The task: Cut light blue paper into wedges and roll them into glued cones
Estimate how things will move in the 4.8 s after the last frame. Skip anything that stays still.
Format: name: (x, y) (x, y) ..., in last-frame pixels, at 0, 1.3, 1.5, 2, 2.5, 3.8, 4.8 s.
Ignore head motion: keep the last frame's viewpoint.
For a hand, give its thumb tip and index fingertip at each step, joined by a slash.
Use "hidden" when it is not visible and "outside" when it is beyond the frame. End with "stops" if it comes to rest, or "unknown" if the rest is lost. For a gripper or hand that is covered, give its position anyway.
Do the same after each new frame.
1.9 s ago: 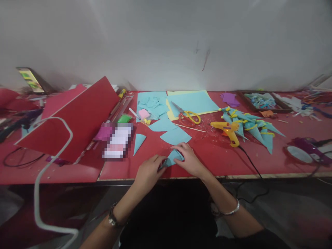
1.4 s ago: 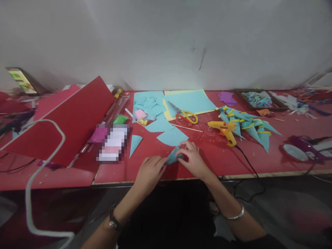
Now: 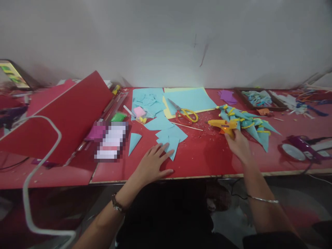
yellow hot glue gun: (226, 126) (193, 143) (193, 143) (193, 142) (193, 140) (190, 131) (189, 127)
right hand: (226, 133)/(228, 129) (198, 150)/(199, 146) (199, 151)/(200, 148) (199, 148)/(199, 143) (199, 145)/(199, 140) (197, 137)/(198, 134) (196, 134)/(197, 130)

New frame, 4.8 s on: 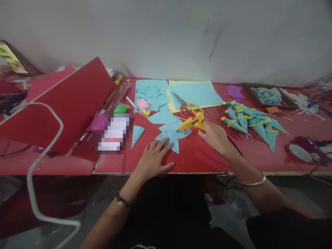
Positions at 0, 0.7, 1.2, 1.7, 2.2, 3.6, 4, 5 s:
light blue paper wedge (cone): (172, 140) (170, 138) (168, 142) (179, 136) (178, 146) (189, 144) stops
yellow hot glue gun: (195, 122) (230, 118) (234, 127) stops
left hand: (173, 163)/(173, 144) (165, 144)/(162, 132) (161, 138)/(160, 136) (167, 132)/(163, 126) (175, 135)/(172, 128) (174, 142)/(175, 148) (169, 139)/(170, 143) (155, 133)/(153, 147)
right hand: (200, 130)/(202, 126) (227, 126)/(232, 120) (244, 135)/(250, 131) (183, 147)/(180, 149) (182, 145)/(175, 148) (181, 143)/(181, 147) (182, 141)/(182, 144) (184, 141)/(183, 144)

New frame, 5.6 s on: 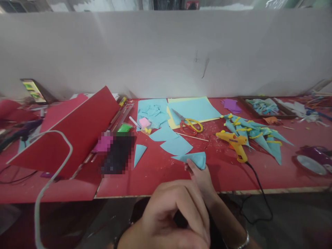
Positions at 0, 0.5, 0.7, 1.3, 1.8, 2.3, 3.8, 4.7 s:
left hand: outside/(197, 247) (163, 158)/(158, 180) (168, 152)/(166, 147) (161, 148)/(159, 162) (163, 150)/(159, 162) (159, 149)/(161, 153) (174, 162)/(175, 160) (157, 153)/(155, 163)

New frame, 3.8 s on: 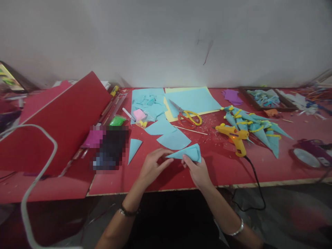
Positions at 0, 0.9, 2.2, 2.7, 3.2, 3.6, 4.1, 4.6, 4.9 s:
light blue paper wedge (cone): (188, 154) (187, 156) (182, 158) (180, 160) (178, 161) (178, 161) (178, 162) (180, 159) (179, 162)
left hand: (171, 157)/(172, 156) (153, 149)/(151, 160) (181, 160)/(176, 161) (172, 152)/(172, 157) (162, 145)/(164, 150) (161, 146)/(162, 148) (150, 140)/(153, 153) (171, 161)/(171, 166) (170, 162)/(165, 172)
right hand: (183, 155)/(183, 161) (182, 156)/(184, 164) (177, 162)/(177, 169) (175, 164)/(176, 170) (175, 163)/(176, 171) (175, 164)/(176, 171) (175, 164)/(176, 171) (177, 159)/(178, 166) (181, 156)/(183, 161)

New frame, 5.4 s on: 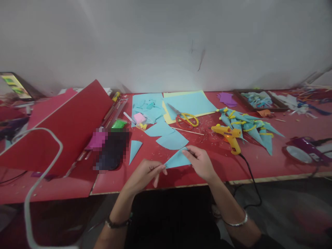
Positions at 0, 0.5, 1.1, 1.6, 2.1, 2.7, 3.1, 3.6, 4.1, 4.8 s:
light blue paper wedge (cone): (178, 160) (172, 145) (158, 140) (158, 120) (150, 108) (157, 119) (156, 119) (157, 119) (155, 122) (155, 125)
scissors with yellow and red handles: (182, 116) (182, 116) (180, 114) (187, 126) (184, 135) (182, 143) (184, 145) (184, 145) (183, 147) (182, 150)
left hand: (165, 165)/(167, 176) (166, 157)/(161, 171) (155, 154)/(152, 164) (156, 128)/(158, 133) (150, 116)/(152, 122) (155, 125)/(154, 131) (157, 126)/(156, 131) (158, 126)/(157, 130) (157, 130)/(153, 137) (166, 127)/(163, 130)
right hand: (183, 150)/(185, 157) (177, 130)/(177, 135) (177, 118)/(179, 117) (180, 131)/(183, 134) (178, 151)/(179, 146) (177, 157)/(180, 150) (180, 156)/(186, 156) (180, 155)/(189, 158) (179, 158)/(181, 156) (177, 160)/(187, 161)

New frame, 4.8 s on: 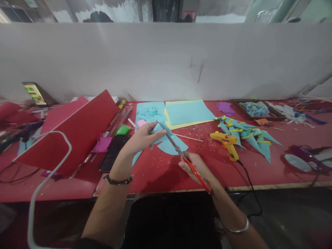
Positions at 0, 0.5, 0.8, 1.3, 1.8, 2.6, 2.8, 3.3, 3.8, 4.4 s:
light blue paper wedge (cone): (157, 129) (152, 124) (149, 129) (145, 136) (150, 165) (142, 147) stops
scissors with yellow and red handles: (181, 152) (182, 152) (185, 151) (182, 129) (179, 122) stops
light blue paper wedge: (159, 140) (159, 140) (159, 140) (159, 140) (159, 140) (157, 134) (159, 128) (172, 147) (170, 151) (167, 157)
left hand: (167, 131)/(164, 135) (158, 116)/(154, 124) unknown
right hand: (176, 163)/(187, 165) (177, 164)/(186, 165) (181, 162)/(192, 164) (180, 137)/(185, 138) (177, 123)/(182, 124) (161, 137)/(159, 136) (164, 130)/(163, 133) (174, 151)/(171, 150) (184, 160)/(184, 148) (182, 168)/(173, 168)

